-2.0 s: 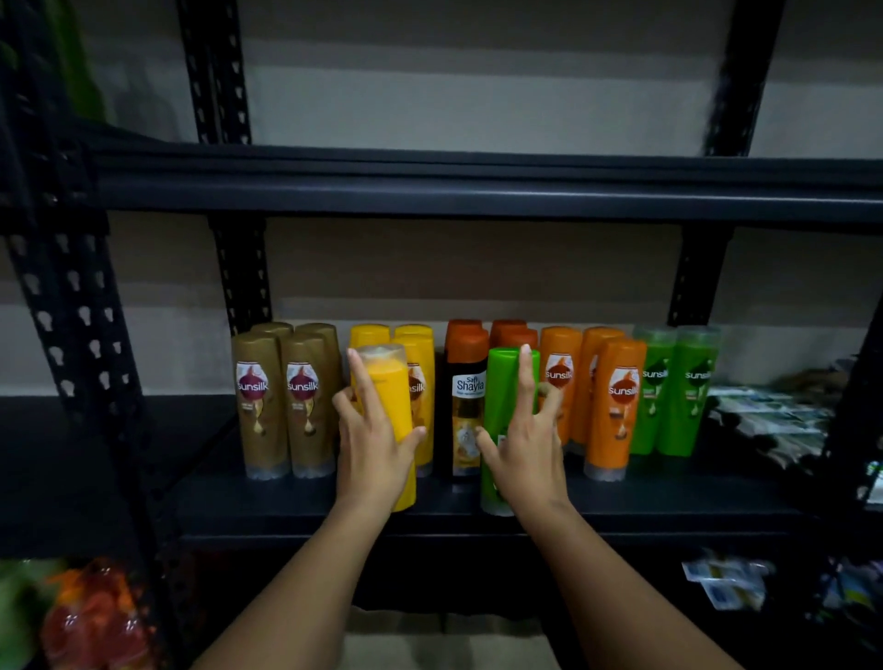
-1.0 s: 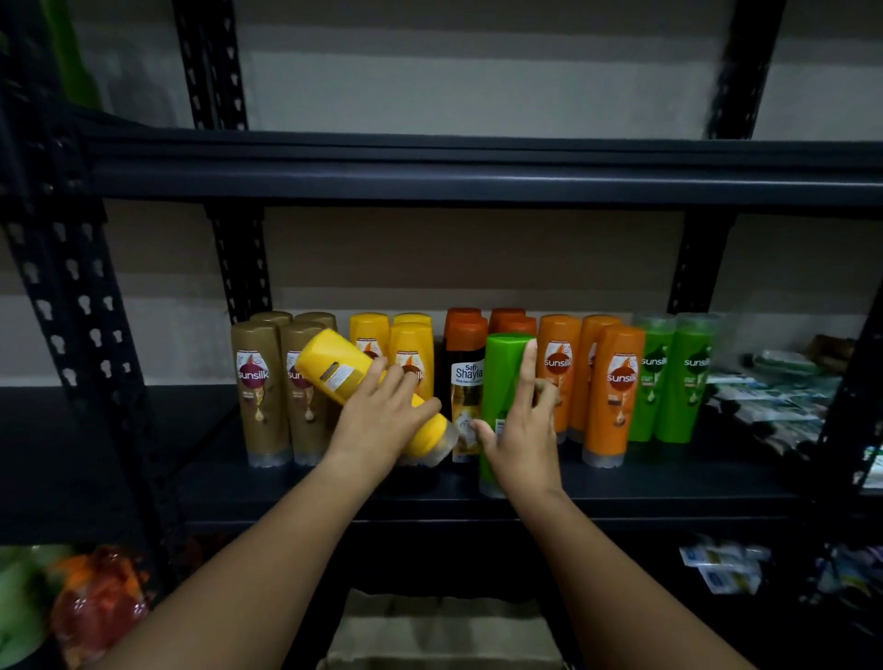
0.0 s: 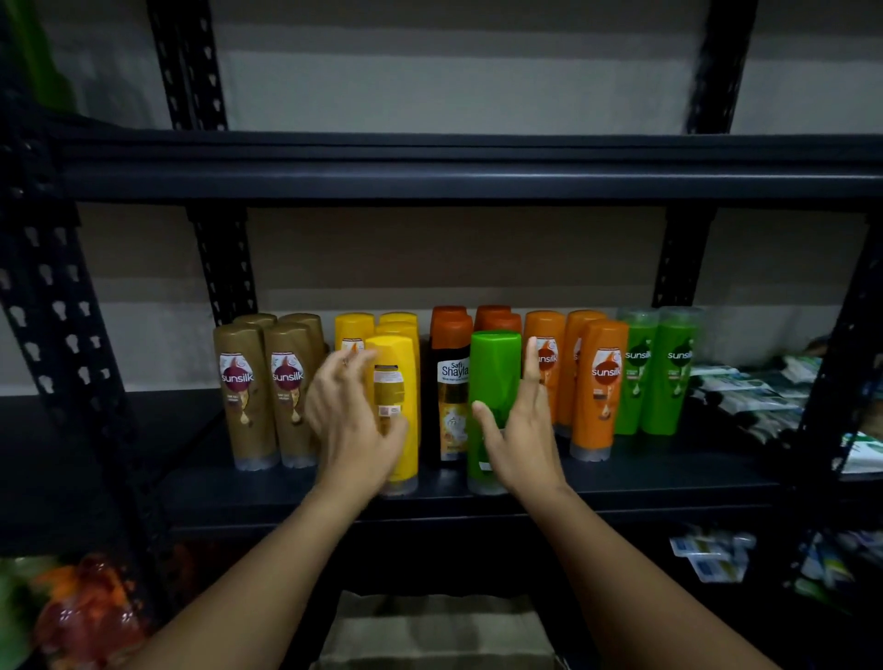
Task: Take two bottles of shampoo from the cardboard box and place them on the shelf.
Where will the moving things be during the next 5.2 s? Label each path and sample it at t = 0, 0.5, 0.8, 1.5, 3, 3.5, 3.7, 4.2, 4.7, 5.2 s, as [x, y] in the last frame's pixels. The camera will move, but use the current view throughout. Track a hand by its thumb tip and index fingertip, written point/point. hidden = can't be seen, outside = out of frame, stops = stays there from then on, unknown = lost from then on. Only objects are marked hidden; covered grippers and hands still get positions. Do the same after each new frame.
green Sunsilk bottle: [493, 412] [492, 412] [490, 413] [485, 415] [478, 411] [495, 411] [534, 415] [534, 412] [543, 407] [543, 404]
left hand: [401, 418]/[378, 351] [421, 410]/[376, 372] [419, 418]/[371, 369] [425, 410]/[369, 357] [427, 427]/[368, 374] [426, 428]/[371, 375] [425, 428]/[371, 374] [425, 429]/[370, 377] [425, 428]/[369, 374] [408, 444]/[352, 389]
right hand: [477, 401]/[542, 337] [478, 415]/[526, 352] [477, 427]/[525, 355] [458, 432]/[513, 358] [479, 449]/[435, 376] [485, 430]/[456, 408] [530, 438]/[501, 379] [509, 400]/[550, 390] [519, 405]/[565, 382] [519, 408]/[580, 385]

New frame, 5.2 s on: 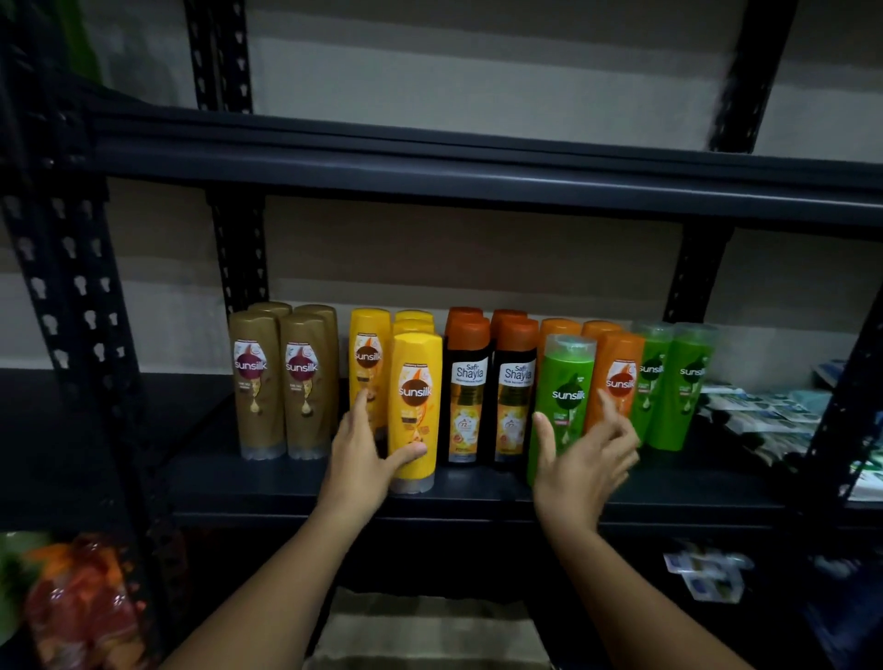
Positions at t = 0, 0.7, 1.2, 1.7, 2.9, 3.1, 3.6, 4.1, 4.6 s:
yellow Sunsilk bottle: [415, 412] [389, 407] [364, 395] [364, 392] stops
left hand: [422, 443]/[368, 384] [332, 498]/[331, 473] [331, 499]/[329, 473] [320, 502]/[328, 476] [325, 498]/[330, 471] [325, 497]/[330, 469] [325, 496]/[329, 469] [324, 495]/[329, 470] [361, 491]/[341, 479]
right hand: [537, 414]/[600, 395] [366, 464]/[411, 429] [346, 448]/[387, 433] [345, 442]/[386, 431] [347, 439]/[390, 427] [348, 439]/[390, 429] [348, 437]/[387, 431] [349, 436]/[387, 429] [415, 443]/[442, 442]

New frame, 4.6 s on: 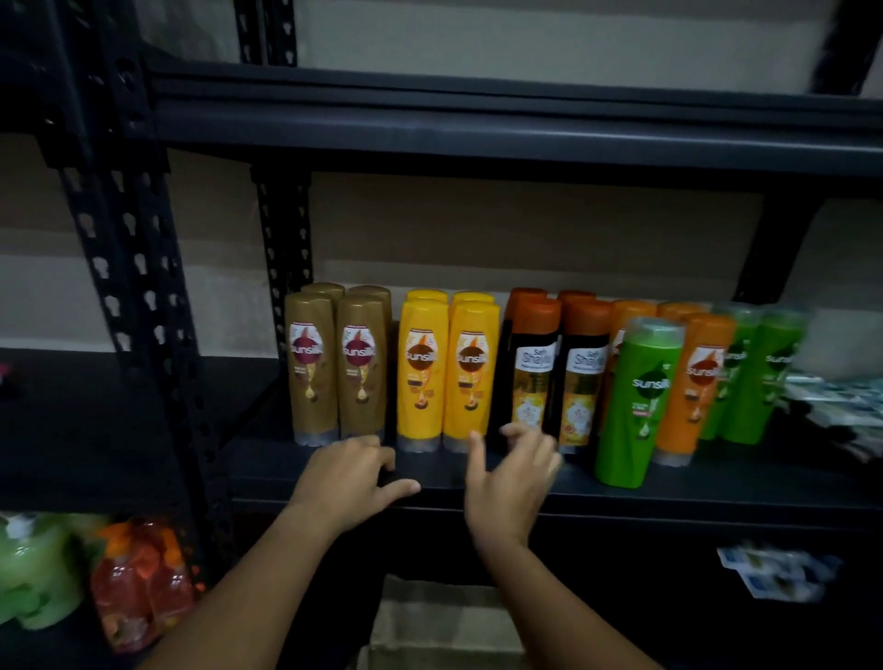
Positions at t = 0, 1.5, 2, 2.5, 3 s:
green Sunsilk bottle: [639, 402] [761, 402] [745, 395] stops
left hand: [420, 482]/[395, 468] [674, 499]/[674, 474] stops
right hand: [475, 432]/[506, 432] [728, 451]/[785, 413] [714, 443]/[774, 402] stops

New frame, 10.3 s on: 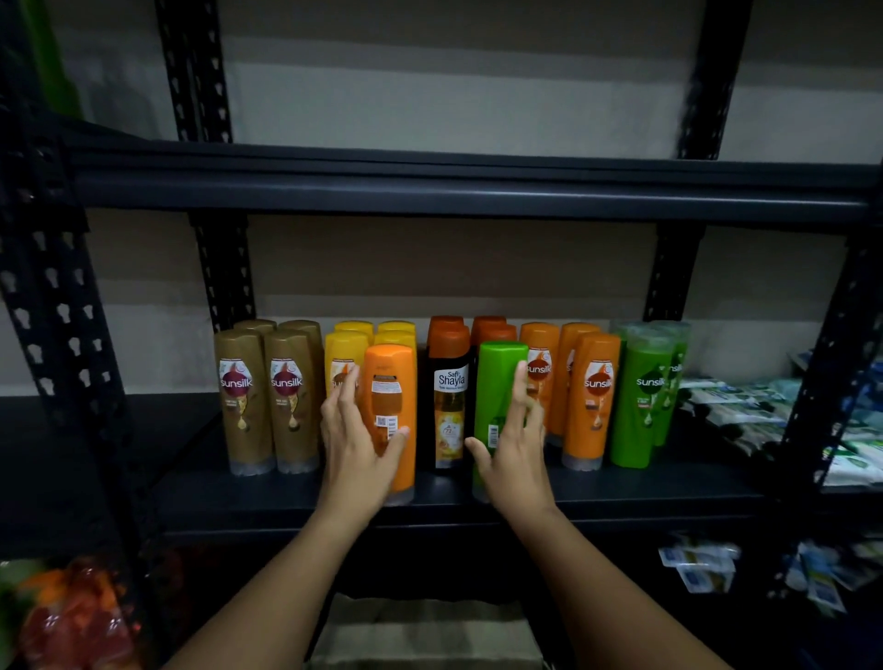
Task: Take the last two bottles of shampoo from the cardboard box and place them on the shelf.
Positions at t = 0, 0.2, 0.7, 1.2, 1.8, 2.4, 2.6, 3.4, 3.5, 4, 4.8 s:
orange Sunsilk bottle: [392, 424] [395, 423] [399, 425] [404, 425] [401, 423] [395, 423] [391, 421] [391, 422] [391, 422] [391, 421] [542, 415]
green Sunsilk bottle: [498, 421] [497, 422] [497, 421] [490, 423] [484, 420] [477, 419] [477, 418] [483, 403] [487, 416] [490, 419] [637, 419]
left hand: [407, 429]/[355, 363] [415, 422]/[362, 371] [417, 421]/[374, 379] [432, 418]/[375, 364] [435, 426]/[369, 362] [427, 435]/[360, 361] [421, 437]/[354, 359] [419, 435]/[352, 363] [420, 434]/[352, 361] [417, 451]/[360, 391] [568, 449]/[512, 394]
right hand: [473, 440]/[528, 363] [472, 442]/[536, 363] [481, 436]/[540, 370] [465, 434]/[527, 370] [456, 437]/[522, 373] [459, 462]/[457, 376] [492, 450]/[439, 411] [458, 411]/[501, 385] [461, 407]/[505, 390] [459, 459]/[514, 412] [603, 453]/[667, 419]

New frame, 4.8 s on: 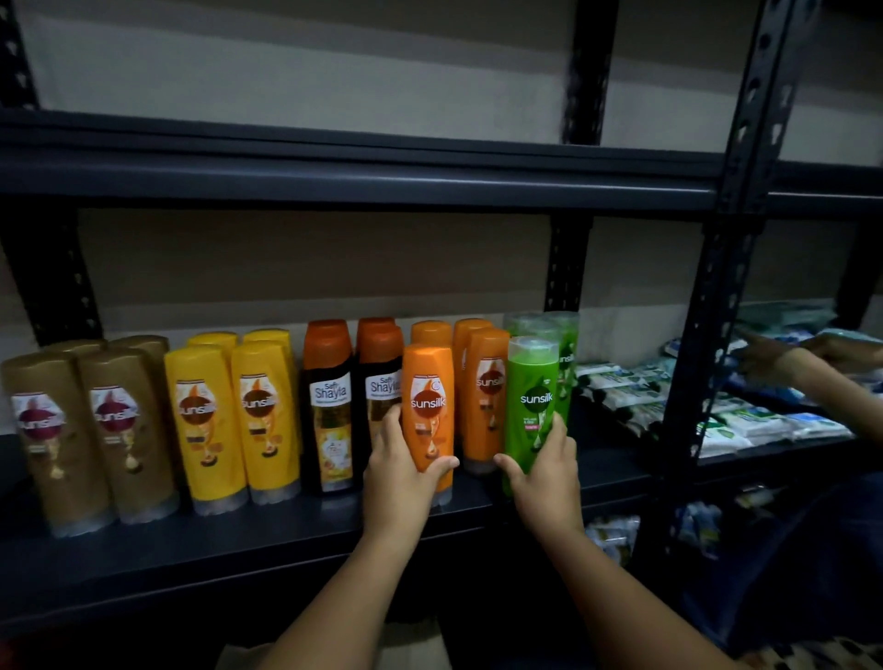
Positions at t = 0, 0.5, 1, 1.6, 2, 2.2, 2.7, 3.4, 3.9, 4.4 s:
orange Sunsilk bottle: [429, 423] [441, 420] [439, 419] [445, 406] stops
green Sunsilk bottle: [530, 414] [547, 407] [547, 412] [547, 412] [547, 412] [547, 412] [547, 412] [547, 412] [548, 409] [583, 411]
left hand: [458, 455]/[399, 402] [465, 457]/[404, 405] [383, 535]/[391, 502] [382, 534]/[384, 505] [382, 533]/[383, 504] [382, 534]/[383, 505] [382, 533]/[383, 504] [385, 534]/[386, 507] [471, 516]/[475, 487] [483, 516]/[492, 487]
right hand: [497, 454]/[558, 412] [522, 442]/[581, 414] [414, 479]/[471, 433] [423, 465]/[471, 427] [422, 462]/[471, 427] [422, 462]/[469, 428] [420, 461]/[468, 426] [488, 464]/[506, 442] [521, 457]/[573, 406] [558, 453]/[613, 404]

